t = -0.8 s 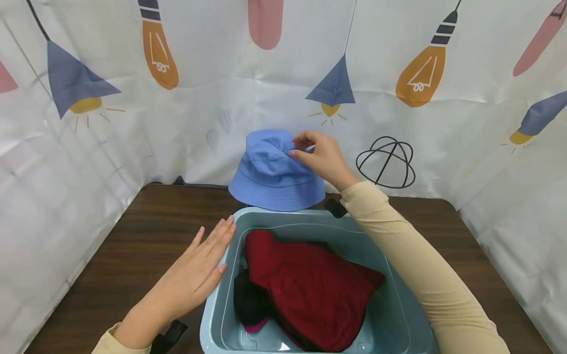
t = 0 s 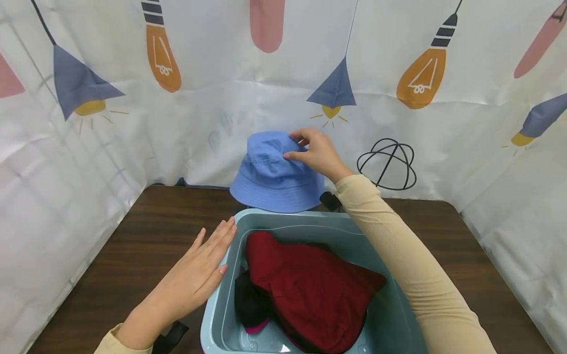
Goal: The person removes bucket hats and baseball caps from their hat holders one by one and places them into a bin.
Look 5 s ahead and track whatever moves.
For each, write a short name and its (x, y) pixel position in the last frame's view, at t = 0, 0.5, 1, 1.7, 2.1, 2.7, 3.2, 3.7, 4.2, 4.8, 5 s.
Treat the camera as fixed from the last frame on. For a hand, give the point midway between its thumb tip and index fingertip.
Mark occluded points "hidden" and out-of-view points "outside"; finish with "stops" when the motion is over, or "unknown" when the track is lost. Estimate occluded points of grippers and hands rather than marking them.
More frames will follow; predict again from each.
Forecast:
blue bucket hat: (277, 172) (277, 172) (278, 171) (283, 159) (284, 158) (285, 160) (289, 160) (294, 163) (297, 170) (297, 177) (297, 178)
right hand: (278, 146) (280, 146) (283, 141) (297, 119) (291, 118) (288, 132) (293, 137) (303, 144) (306, 157) (306, 181) (309, 192)

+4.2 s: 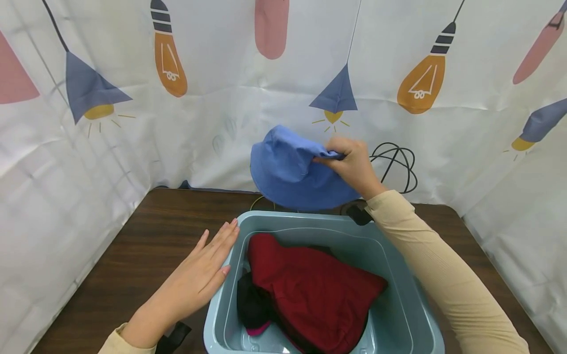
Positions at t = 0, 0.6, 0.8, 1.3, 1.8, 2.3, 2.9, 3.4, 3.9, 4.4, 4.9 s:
blue bucket hat: (299, 172) (299, 179) (300, 180) (298, 183) (308, 202) (312, 216) (309, 245) (306, 262) (304, 278) (304, 281) (308, 285)
left hand: (225, 250) (225, 249) (225, 249) (225, 249) (225, 249) (225, 249) (225, 248) (224, 248) (225, 248) (225, 248) (233, 232)
right hand: (308, 159) (308, 183) (311, 194) (317, 212) (317, 242) (321, 264) (324, 301) (326, 319) (328, 336) (329, 344) (319, 278)

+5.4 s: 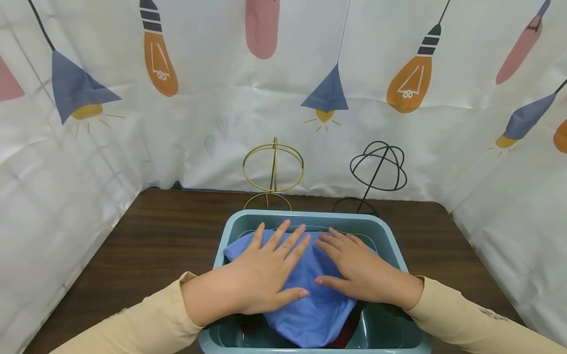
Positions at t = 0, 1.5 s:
left hand: (299, 265) (290, 292)
right hand: (307, 263) (297, 294)

